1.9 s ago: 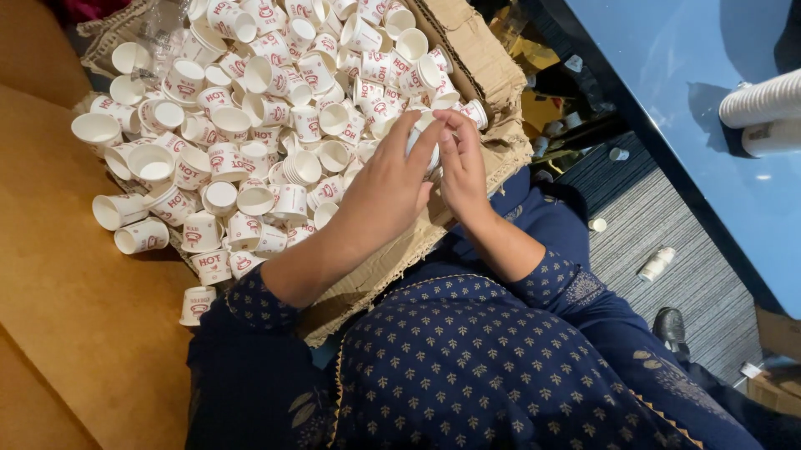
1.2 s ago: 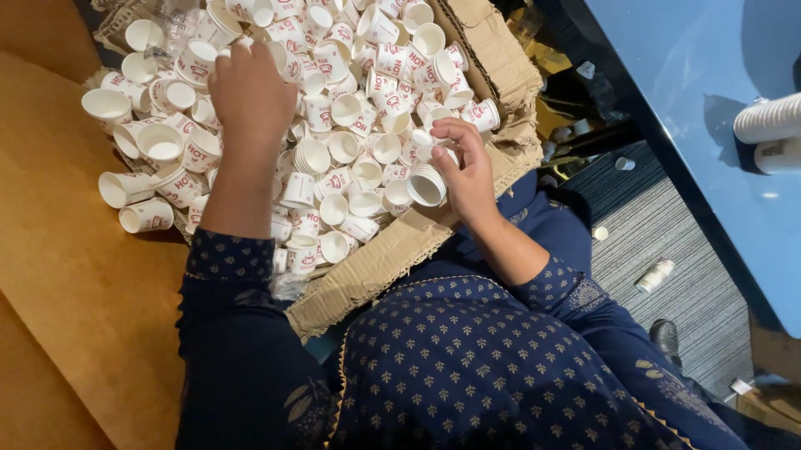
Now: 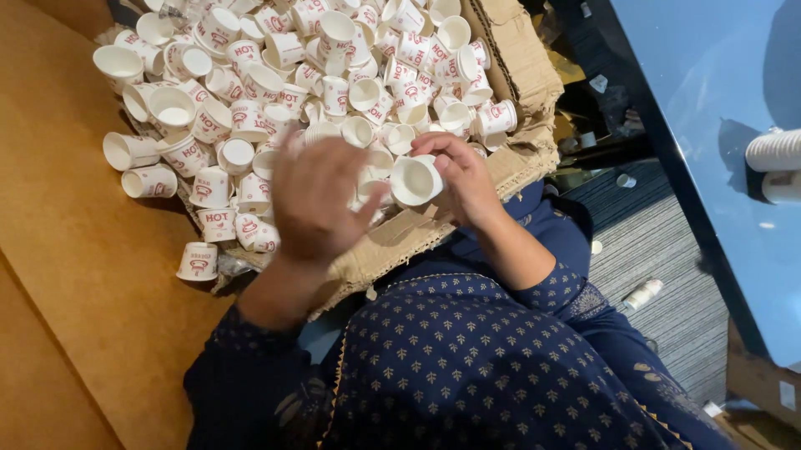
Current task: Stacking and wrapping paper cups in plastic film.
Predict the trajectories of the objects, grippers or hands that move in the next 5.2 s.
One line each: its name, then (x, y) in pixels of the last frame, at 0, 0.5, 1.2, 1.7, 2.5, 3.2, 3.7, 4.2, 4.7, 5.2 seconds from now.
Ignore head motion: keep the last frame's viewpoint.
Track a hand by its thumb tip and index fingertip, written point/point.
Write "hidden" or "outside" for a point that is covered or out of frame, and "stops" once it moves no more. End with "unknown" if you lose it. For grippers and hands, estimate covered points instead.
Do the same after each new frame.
tall stack of paper cups: (417, 179) (439, 192) (455, 170) (460, 143) (471, 156) (444, 158) (443, 155) (438, 134) (435, 136) (432, 144)
white printed paper cup: (130, 151) (118, 151) (365, 84) (481, 148) hidden hidden hidden hidden hidden hidden
short stack of paper cups: (327, 142) (327, 142) (327, 142) (327, 142) (363, 97) (422, 159) (423, 158) hidden hidden hidden
white printed paper cup: hidden hidden hidden hidden hidden hidden hidden (385, 173) (383, 195) (362, 119)
left hand: (390, 181)/(365, 150) (180, 163)/(129, 139) (360, 105)/(339, 70) (476, 200)/(487, 161) (382, 117)/(355, 82) (452, 158)/(443, 133) (452, 169)/(429, 129) (400, 164)/(375, 118) (391, 186)/(385, 179) (324, 111)/(354, 78)
right hand: (437, 160)/(422, 155) (443, 136)/(429, 147) (469, 117)/(452, 133) (480, 99)/(452, 118) (481, 115)/(463, 137) (461, 130)/(444, 130) (463, 126)/(443, 130) (417, 165)/(439, 107) (416, 160)/(436, 109) (414, 168)/(438, 109)

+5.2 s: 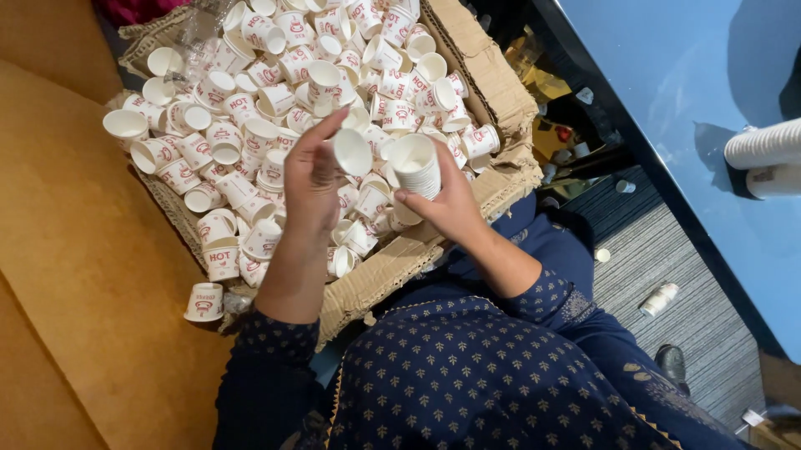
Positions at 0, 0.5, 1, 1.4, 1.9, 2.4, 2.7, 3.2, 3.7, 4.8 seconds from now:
tall stack of paper cups: (416, 169) (435, 175) (456, 172) (433, 183) (441, 169) (484, 126) (463, 141) (434, 152) (406, 172) (424, 159)
white printed paper cup: (347, 153) (406, 202) hidden hidden hidden hidden hidden hidden hidden hidden
few nested paper cups: (274, 167) (274, 167) (263, 162) (257, 159) (322, 133) (397, 173) (404, 199) hidden hidden hidden
white printed paper cup: (323, 80) (323, 80) (323, 80) (323, 80) (323, 80) (323, 80) (323, 80) (322, 80) (381, 107) hidden
left hand: (309, 149)/(337, 116) (381, 168)/(419, 166) (306, 152)/(284, 131) (280, 162)/(265, 139) (307, 160)/(291, 120) (392, 190)/(398, 149) (424, 203)/(418, 174) (320, 105)/(308, 64) (380, 112)/(366, 108) (340, 95)/(341, 93)
right hand: (400, 192)/(418, 137) (421, 206)/(437, 142) (452, 186)/(455, 145) (428, 198)/(432, 154) (430, 187)/(433, 141) (499, 157)/(514, 76) (470, 156)/(461, 112) (442, 151)/(439, 117) (399, 173)/(407, 128) (416, 164)/(425, 122)

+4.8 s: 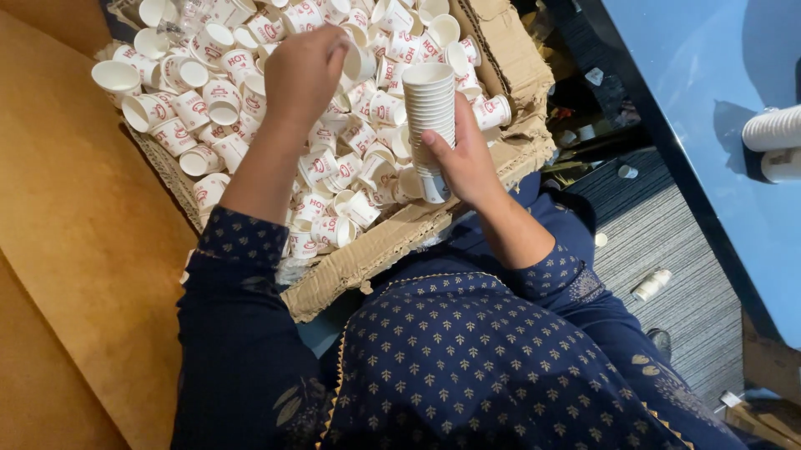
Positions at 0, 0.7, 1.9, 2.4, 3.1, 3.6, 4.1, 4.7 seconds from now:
tall stack of paper cups: (432, 129) (419, 143) (759, 280) (790, 306) (698, 185) (602, 160) (629, 162) (672, 95)
white printed paper cup: (357, 60) (400, 104) hidden hidden hidden hidden hidden hidden
clear plastic sleeve: hidden hidden hidden hidden (611, 53) (523, 106) (525, 107) (479, 209)
left hand: (342, 52)/(344, 50) (410, 103)/(409, 108) unknown
right hand: (424, 134)/(435, 88) (410, 167)/(436, 83) (684, 302)/outside (723, 319)/outside (749, 208)/outside (616, 181)/(696, 100) (665, 172)/(728, 84) (706, 137)/outside

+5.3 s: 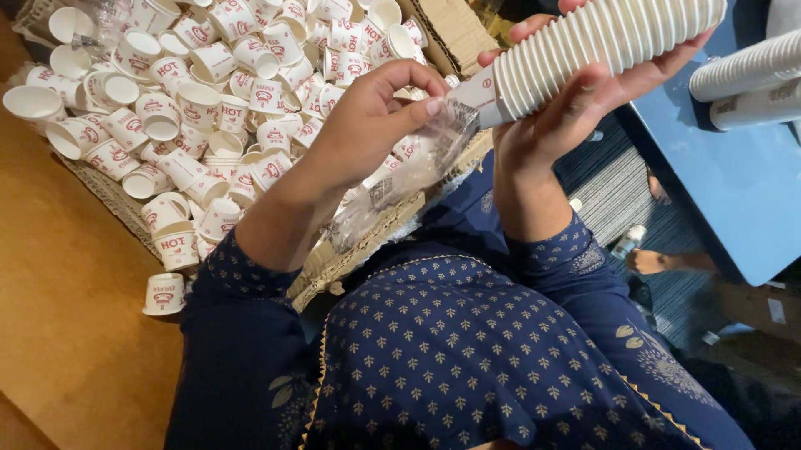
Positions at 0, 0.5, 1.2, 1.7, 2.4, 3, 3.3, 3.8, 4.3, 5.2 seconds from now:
tall stack of paper cups: (582, 48) (569, 49) (550, 65) (487, 79) (414, 56) (450, 68) (443, 77) (477, 75) (525, 103) (772, 279)
clear plastic sleeve: (407, 169) (401, 176) (404, 191) (423, 189) (432, 153) (430, 177) (441, 173) (468, 155) (496, 147) (738, 277)
left hand: (437, 104)/(443, 98) (432, 88)/(454, 70) (459, 145)/(468, 59) (472, 119)/(458, 18) (449, 94)/outside (474, 118)/outside (469, 117)/outside (475, 119)/(453, 39) (508, 180)/(526, 104) (720, 294)/(794, 293)
right hand: (596, 84)/(711, 18) (581, 72)/outside (550, 86)/(656, 5) (490, 114)/(562, 18) (441, 154)/(457, 148) (465, 147)/(486, 133) (470, 151)/(490, 121) (480, 128)/(500, 117) (518, 139)/(551, 134) (709, 294)/(770, 306)

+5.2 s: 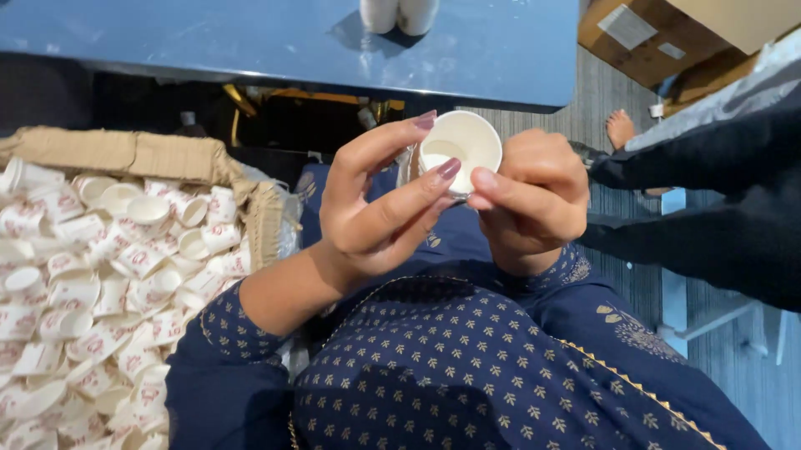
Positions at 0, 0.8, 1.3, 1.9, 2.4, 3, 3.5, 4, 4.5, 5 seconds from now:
tall stack of paper cups: (458, 153) (509, 192) (503, 199) (523, 184) (498, 192) (520, 176) (508, 200) (456, 206) (466, 192) (443, 112)
clear plastic sleeve: (438, 175) (528, 207) (514, 213) (542, 215) (509, 197) (522, 188) (505, 196) (457, 218) (465, 198) (444, 105)
left hand: (451, 192)/(453, 168) (522, 229)/(529, 206) (512, 220)/(510, 199) (528, 218)/(525, 200) (510, 211)/(498, 194) (514, 236)/(526, 212) (520, 236)/(543, 241) (419, 110)/(395, 87) (426, 114)/(422, 79) (469, 147)/(418, 78)
right hand: (453, 194)/(478, 172) (522, 216)/(573, 198) (524, 217)/(543, 201) (572, 238)/(595, 208) (494, 252)/(528, 228) (540, 243)/(561, 211) (604, 260)/(578, 221) (450, 153)/(477, 122) (432, 155)/(460, 109) (434, 160)/(449, 107)

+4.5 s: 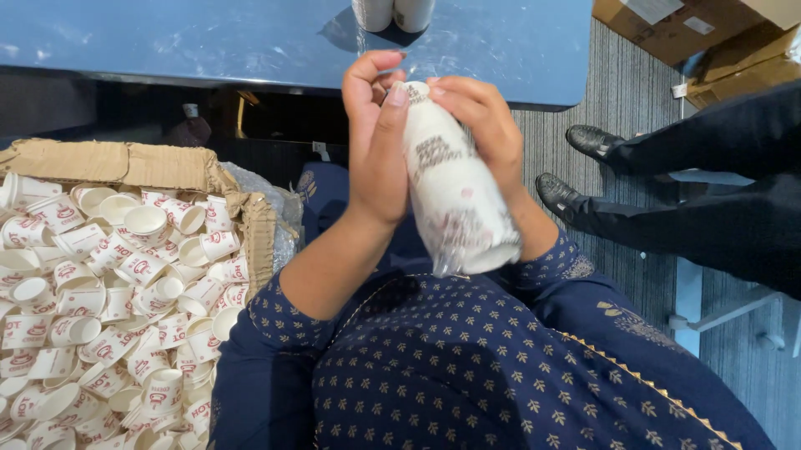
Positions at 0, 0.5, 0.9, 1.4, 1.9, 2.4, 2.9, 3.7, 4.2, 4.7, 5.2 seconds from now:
tall stack of paper cups: (453, 181) (422, 99) (299, 13) outside outside stops
clear plastic sleeve: (453, 188) (422, 92) (299, 13) outside outside stops
white printed paper cup: hidden hidden hidden hidden hidden hidden (83, 321) (101, 306) (172, 293) stops
left hand: (398, 104)/(393, 66) (450, 135)/(384, 67) (337, 21)/outside (362, 9)/outside (267, 42)/(198, 5) (218, 282)/(178, 268) (213, 291)/(175, 281) (136, 294)/(89, 298) (170, 283)/(183, 273) (133, 280)/(110, 274) (134, 293)/(125, 295)
right hand: (415, 146)/(438, 95) (419, 150)/(428, 93) (417, 48)/outside (406, 47)/outside (438, 44)/outside (205, 221)/(174, 193) (214, 267)/(181, 256) (219, 279)/(180, 260) (221, 280)/(181, 263) stops

